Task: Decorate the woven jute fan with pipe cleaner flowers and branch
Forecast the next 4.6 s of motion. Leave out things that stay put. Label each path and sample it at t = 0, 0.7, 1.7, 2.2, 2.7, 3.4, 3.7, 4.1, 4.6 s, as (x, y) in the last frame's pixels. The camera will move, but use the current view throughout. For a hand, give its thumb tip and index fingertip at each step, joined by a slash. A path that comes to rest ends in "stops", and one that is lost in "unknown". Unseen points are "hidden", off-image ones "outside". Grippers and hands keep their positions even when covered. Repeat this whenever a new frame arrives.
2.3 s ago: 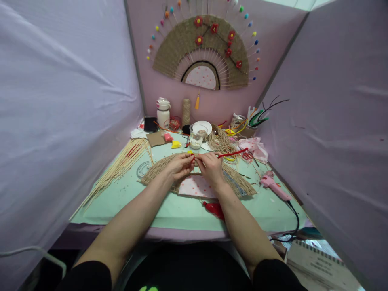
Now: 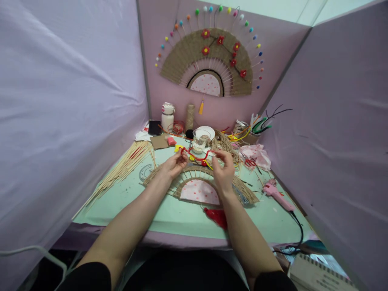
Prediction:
red pipe cleaner: (198, 158) (197, 183) (214, 162) (216, 163) (216, 164) (209, 165) (198, 175) (210, 180) (210, 181)
left hand: (180, 150)/(180, 149) (198, 161)/(197, 160) (200, 158)/(200, 154) (203, 165)/(203, 161) (204, 164)/(200, 161) (197, 156)/(198, 156) (201, 160)/(200, 160) (203, 165)/(204, 167) (201, 165)/(205, 166)
right hand: (216, 160)/(215, 154) (199, 166)/(197, 163) (206, 160)/(208, 163) (203, 162)/(207, 167) (202, 162)/(203, 164) (197, 164)/(196, 166) (216, 156)/(214, 154) (205, 162)/(203, 162) (204, 164)/(205, 168)

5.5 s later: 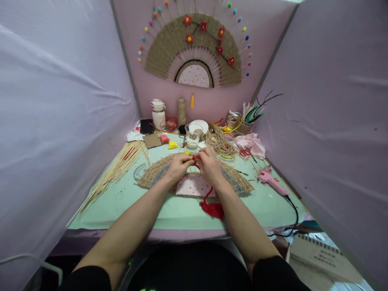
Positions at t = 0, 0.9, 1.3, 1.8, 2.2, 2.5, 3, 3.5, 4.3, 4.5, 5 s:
red pipe cleaner: (198, 167) (192, 176) (187, 174) (184, 176) (186, 175) (188, 174) (188, 176) (172, 163) (172, 165) (175, 168) (200, 176)
left hand: (196, 160)/(197, 163) (197, 163)/(195, 168) (195, 157)/(194, 161) (196, 163)/(194, 168) (194, 159)/(193, 164) (193, 157)/(195, 162) (192, 159)/(195, 162) (193, 159)/(193, 161) (193, 160)/(192, 164) (193, 157)/(193, 160) (192, 156)/(191, 155)

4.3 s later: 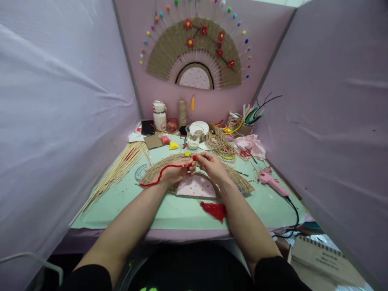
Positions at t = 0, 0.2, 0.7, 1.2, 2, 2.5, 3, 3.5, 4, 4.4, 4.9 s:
red pipe cleaner: (173, 166) (176, 168) (200, 177) (210, 174) (209, 180) (206, 177) (192, 176) (193, 176) (194, 178) (199, 179) (195, 182)
left hand: (194, 160)/(193, 165) (193, 158)/(194, 161) (193, 157)/(192, 156) (193, 157)/(195, 159) (196, 159)/(195, 160) (195, 158)/(196, 158) (195, 158)/(196, 159) (194, 158)/(195, 160) (194, 160)/(195, 164) (195, 163)/(197, 165) (197, 166)/(195, 170)
right hand: (197, 155)/(196, 157) (199, 154)/(195, 155) (196, 157)/(194, 159) (195, 163)/(199, 166) (194, 159)/(194, 156) (195, 159)/(193, 156) (198, 156)/(196, 153) (197, 156)/(195, 154) (195, 161)/(194, 157) (197, 162)/(196, 160) (199, 165)/(196, 163)

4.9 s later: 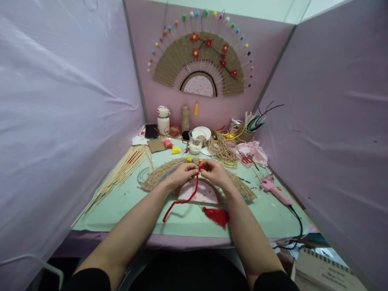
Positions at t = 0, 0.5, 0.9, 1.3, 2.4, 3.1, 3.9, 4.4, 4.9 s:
red pipe cleaner: (197, 187) (198, 182) (197, 183) (197, 183) (183, 178) (184, 179) (188, 181) (187, 182) (182, 177)
left hand: (200, 171)/(198, 175) (199, 165)/(199, 166) (200, 166)/(200, 167) (200, 166)/(200, 166) (197, 162)/(198, 164) (198, 161)/(197, 165) (199, 163)/(198, 166) (200, 164)/(198, 169) (196, 160)/(196, 164)
right hand: (201, 170)/(199, 168) (199, 166)/(198, 161) (199, 166)/(197, 161) (199, 167)/(199, 164) (204, 161)/(201, 161) (201, 162)/(200, 162) (200, 163)/(199, 164) (200, 165)/(199, 166) (203, 161)/(200, 160)

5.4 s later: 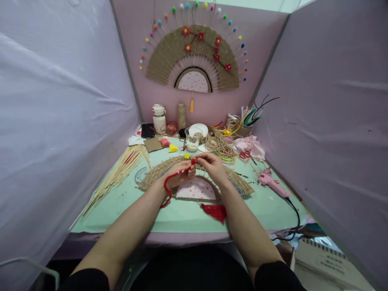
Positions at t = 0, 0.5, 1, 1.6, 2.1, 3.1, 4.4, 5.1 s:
red pipe cleaner: (176, 174) (176, 176) (185, 178) (198, 180) (199, 180) (195, 181) (198, 182) (178, 176)

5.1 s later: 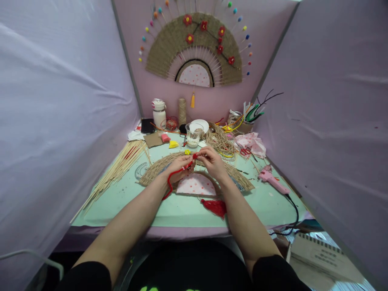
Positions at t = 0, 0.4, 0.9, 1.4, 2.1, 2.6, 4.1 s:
red pipe cleaner: (178, 171) (178, 171) (179, 175) (179, 173) (179, 172) (193, 176) (182, 171)
left hand: (195, 160)/(195, 162) (196, 161)/(195, 162) (197, 158)/(193, 164) (196, 159)/(193, 163) (195, 158)/(193, 161) (195, 157)/(196, 160) (192, 152)/(193, 153)

